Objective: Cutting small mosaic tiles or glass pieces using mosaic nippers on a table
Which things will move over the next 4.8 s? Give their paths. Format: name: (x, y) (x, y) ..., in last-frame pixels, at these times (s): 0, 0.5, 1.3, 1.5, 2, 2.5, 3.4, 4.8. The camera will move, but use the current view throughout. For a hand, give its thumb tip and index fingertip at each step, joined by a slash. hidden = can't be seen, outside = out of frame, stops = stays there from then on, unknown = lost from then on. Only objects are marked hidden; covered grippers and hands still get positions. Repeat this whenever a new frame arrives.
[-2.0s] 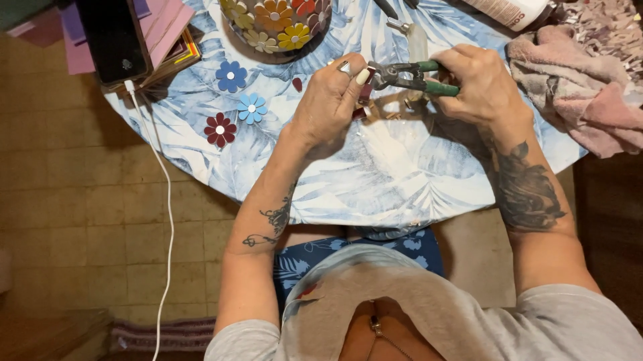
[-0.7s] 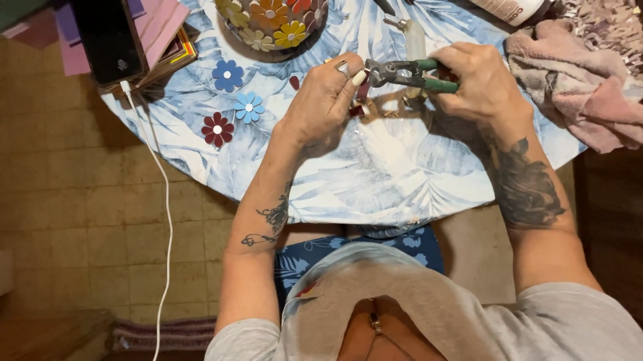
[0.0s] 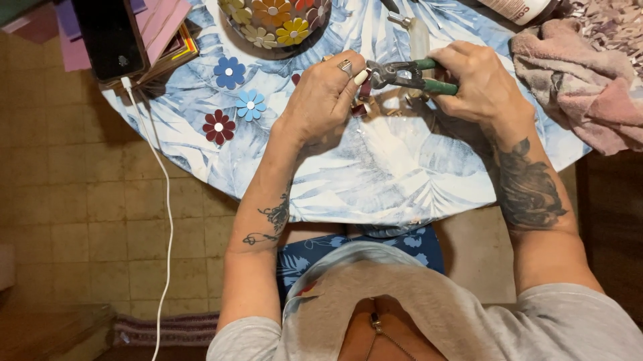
green-handled mosaic nippers: (409, 75) (408, 76) (411, 76) (409, 76) (420, 52) (427, 53) (440, 71) (405, 70)
dark red tile piece: (368, 73) (368, 74) (365, 79) (363, 80) (365, 64) (373, 70) (391, 90) (360, 53)
left hand: (354, 82)/(348, 89) (357, 80)/(354, 89) (361, 76)/(353, 96) (356, 75)/(345, 98) (360, 71)/(355, 88) (369, 73)/(351, 90) (391, 73)/(389, 102) (352, 46)/(338, 83)
right hand: (436, 90)/(431, 61) (437, 88)/(431, 63) (436, 79)/(453, 78) (439, 86)/(439, 72) (445, 74)/(440, 49) (429, 72)/(430, 52) (390, 106)/(405, 75) (438, 88)/(423, 71)

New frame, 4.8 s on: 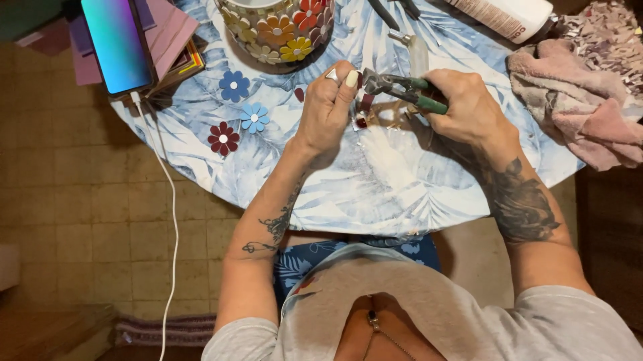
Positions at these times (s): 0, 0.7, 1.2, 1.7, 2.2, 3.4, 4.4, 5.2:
green-handled mosaic nippers: (404, 89) (405, 92) (404, 92) (405, 91) (407, 94) (422, 63) (430, 57) (422, 65)
dark red tile piece: (360, 80) (366, 85) (364, 85) (364, 88) (366, 88) (362, 79) (298, 106) (296, 105)
left hand: (352, 74)/(339, 107) (360, 78)/(342, 108) (358, 81)/(345, 108) (357, 82)/(343, 108) (359, 86)/(344, 116) (354, 89)/(365, 65) (295, 110)/(296, 103) (362, 123)/(349, 113)
right hand: (436, 107)/(421, 90) (434, 107)/(428, 93) (429, 97)/(437, 100) (431, 106)/(425, 90) (431, 105)/(433, 102) (447, 89)/(450, 68) (455, 84)/(456, 67) (450, 90)/(450, 65)

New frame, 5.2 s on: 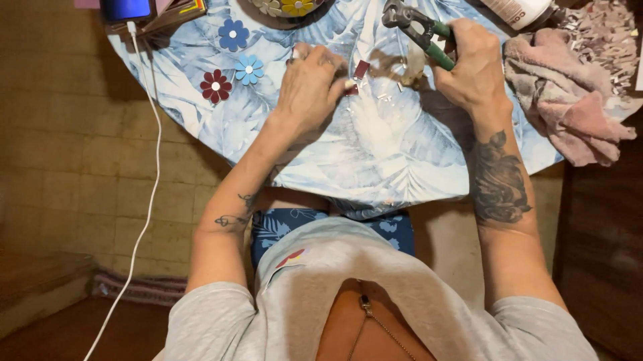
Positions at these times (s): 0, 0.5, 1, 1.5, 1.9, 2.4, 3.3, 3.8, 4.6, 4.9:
dark red tile piece: (361, 69) (364, 42) (369, 9) (361, 2) (365, 6) (369, 14) (375, 17) stops
left hand: (351, 81)/(340, 70) (362, 79)/(373, 52) (368, 8)/outside outside (360, 2)/outside (370, 9)/outside stops
right hand: (442, 59)/(445, 32) (440, 55)/(445, 30) (446, 47)/(456, 40) (428, 49)/(444, 38) (425, 53)/(441, 46) (425, 57)/(437, 39) (440, 56)/(448, 53) (432, 58)/(442, 41) (435, 60)/(437, 34) (426, 54)/(439, 40)

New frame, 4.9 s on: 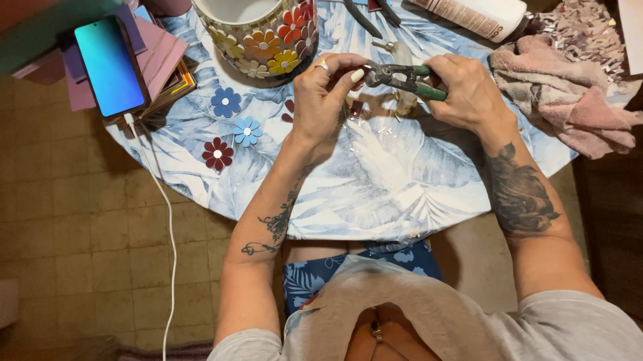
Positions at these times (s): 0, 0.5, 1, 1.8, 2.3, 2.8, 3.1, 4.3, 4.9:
left hand: (359, 72)/(366, 60) (353, 74)/(363, 62) (355, 74)/(364, 61) (351, 78)/(366, 64) (354, 75)/(364, 63) (346, 76)/(357, 70) (350, 75)/(359, 72) (346, 80)/(360, 75) (357, 74)/(356, 69)
right hand: (420, 90)/(429, 75) (429, 93)/(426, 76) (430, 90)/(430, 79) (427, 90)/(434, 84) (433, 90)/(447, 89) (429, 96)/(424, 80) (430, 96)/(424, 76) (431, 98)/(427, 80) (437, 98)/(425, 73)

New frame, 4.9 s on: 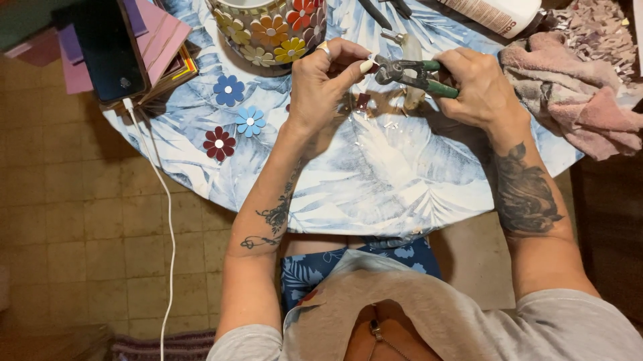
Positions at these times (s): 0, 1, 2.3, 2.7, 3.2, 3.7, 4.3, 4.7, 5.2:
right hand: (447, 92)/(436, 65) (443, 91)/(437, 73) (444, 92)/(435, 74) (443, 91)/(436, 72) (443, 91)/(437, 80) (442, 92)/(447, 86) (442, 96)/(433, 76) (441, 93)/(445, 88) (440, 93)/(438, 82)

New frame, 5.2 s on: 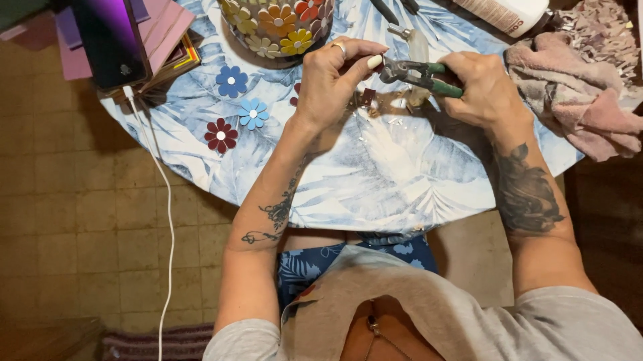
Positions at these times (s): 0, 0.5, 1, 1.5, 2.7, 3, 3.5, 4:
left hand: (375, 59)/(383, 49) (378, 59)/(386, 50) (374, 63)/(387, 56) (380, 62)/(364, 85) (385, 65)/(372, 84) (385, 64)/(371, 82) (383, 69)/(369, 86) (383, 66)/(377, 76)
right hand: (447, 90)/(445, 79) (446, 90)/(439, 70) (447, 89)/(444, 78) (446, 92)/(450, 85) (449, 96)/(448, 82) (446, 91)/(457, 90) (447, 96)/(442, 74) (447, 93)/(448, 80)

